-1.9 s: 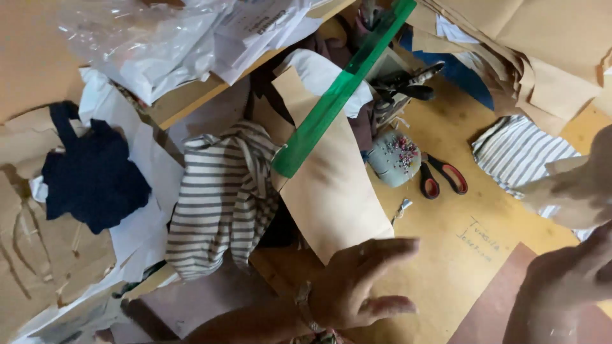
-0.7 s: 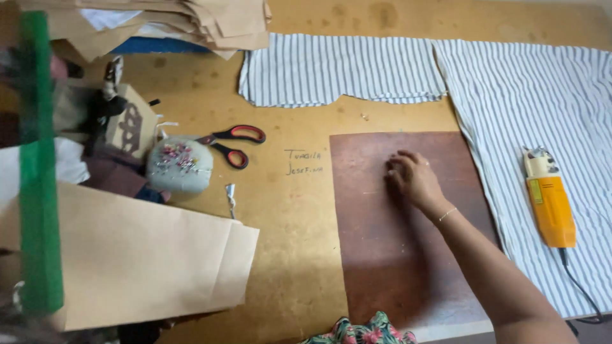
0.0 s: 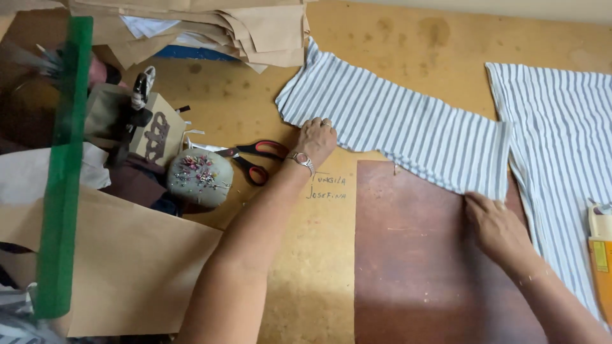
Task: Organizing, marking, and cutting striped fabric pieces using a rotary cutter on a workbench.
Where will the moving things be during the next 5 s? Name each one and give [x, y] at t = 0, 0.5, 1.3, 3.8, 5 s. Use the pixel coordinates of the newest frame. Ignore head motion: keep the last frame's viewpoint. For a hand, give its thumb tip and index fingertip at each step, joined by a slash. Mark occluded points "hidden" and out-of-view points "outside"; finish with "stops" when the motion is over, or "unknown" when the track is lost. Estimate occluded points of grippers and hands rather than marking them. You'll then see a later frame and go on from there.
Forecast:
long striped fabric piece: [397, 122] [412, 280] [409, 296] [399, 286] [399, 286]
white fabric template piece: [53, 170] [53, 170] hidden [88, 157] [72, 266]
left hand: [333, 128]/[329, 127] [335, 321]/[327, 325] [276, 250]/[264, 243] outside/[0, 175] [162, 337]/[160, 338]
right hand: [476, 217]/[465, 198] outside [333, 334]/[339, 280] [427, 340]/[428, 317] outside

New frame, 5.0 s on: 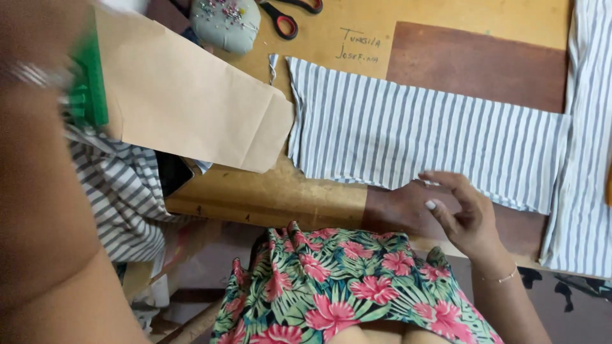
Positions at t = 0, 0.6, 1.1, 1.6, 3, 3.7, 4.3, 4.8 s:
white fabric template piece: [124, 6] [376, 185] [374, 174] [364, 116] [355, 105] [355, 111] stops
left hand: [228, 45]/[229, 36] [355, 184]/[353, 173] [344, 146]/[344, 139] [330, 88]/[330, 80] [372, 159]/[374, 122] [373, 140]/[373, 128] [360, 122]/[364, 93] [319, 231]/[323, 211]
right hand: [426, 202]/[430, 174] [396, 199]/[403, 173] [407, 199]/[423, 154] [377, 144]/[394, 108] [391, 126]/[390, 105] [370, 124]/[378, 93] [390, 145]/[407, 110] [386, 207]/[401, 167]

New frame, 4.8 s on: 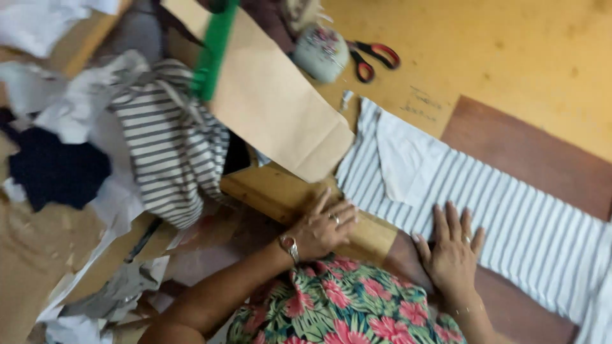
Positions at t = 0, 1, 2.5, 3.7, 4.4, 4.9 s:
brown paper pattern sheets: [273, 100] [273, 100] [273, 100] [273, 100] [273, 100] [262, 71]
left hand: [349, 238]/[358, 222] [187, 202]/[186, 191] outside outside outside [160, 86]/[164, 68]
right hand: [416, 238]/[440, 208] [272, 195]/[272, 180] [152, 145]/[147, 135] [131, 173]/[128, 154] [150, 177]/[144, 160] [205, 126]/[199, 103]

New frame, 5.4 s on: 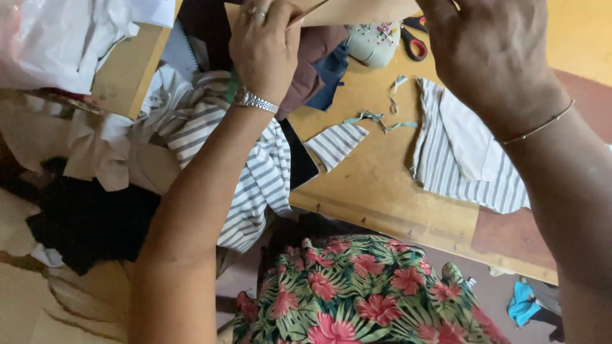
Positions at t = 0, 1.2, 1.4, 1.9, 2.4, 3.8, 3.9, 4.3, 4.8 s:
brown paper pattern sheets: [349, 10] [355, 44] [367, 55] [354, 40] [347, 63] stops
blue pen: hidden [390, 150] [461, 229] [550, 239] [581, 171] [476, 70] [473, 67] [463, 67] [464, 60]
left hand: [300, 12]/[292, 17] [349, 99]/[367, 73] [408, 140]/[427, 126] [448, 64]/[466, 43] [511, 135]/[520, 122] [480, 130]/[473, 103] [480, 129]/[472, 102] [476, 127]/[471, 102] [474, 127]/[470, 101]

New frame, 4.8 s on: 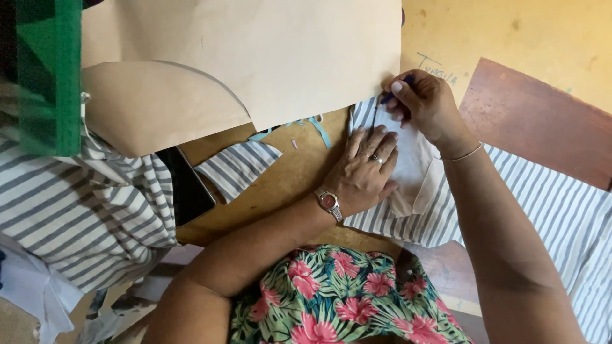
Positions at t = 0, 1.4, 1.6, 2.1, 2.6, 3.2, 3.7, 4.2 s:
blue pen: [397, 89] [397, 180] [402, 184] [407, 201] [415, 221] [433, 246] [432, 236] [461, 230]
left hand: [397, 182]/[396, 149] [376, 185]/[394, 124] [380, 189]/[401, 133] [382, 206]/[406, 155] [395, 228]/[430, 187] [396, 235]/[430, 196] [403, 236]/[439, 213] [425, 222]/[433, 214]
right hand: [394, 81]/[390, 88] [393, 177]/[393, 170] [399, 185]/[398, 177] [403, 201]/[402, 194] [412, 221]/[411, 211] [428, 251]/[427, 239] [439, 240]/[435, 233] [464, 238]/[462, 232]

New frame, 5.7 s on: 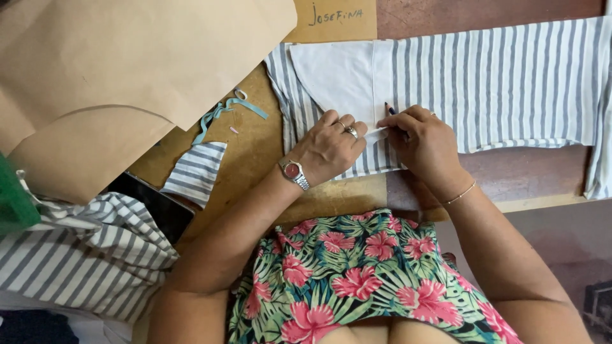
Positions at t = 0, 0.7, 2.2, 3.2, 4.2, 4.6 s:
blue pen: [392, 112] [389, 137] [373, 155] [403, 137] [407, 67] [398, 50]
left hand: [356, 135]/[356, 139] [352, 143]/[358, 145] [358, 167]/[351, 149] [359, 167]/[352, 148] [387, 123]/[395, 60] [383, 121]/[389, 54]
right hand: [394, 133]/[385, 127] [399, 149]/[385, 145] [381, 155]/[373, 151] [412, 134]/[404, 135] [408, 78]/[411, 60] [396, 56]/[400, 41]

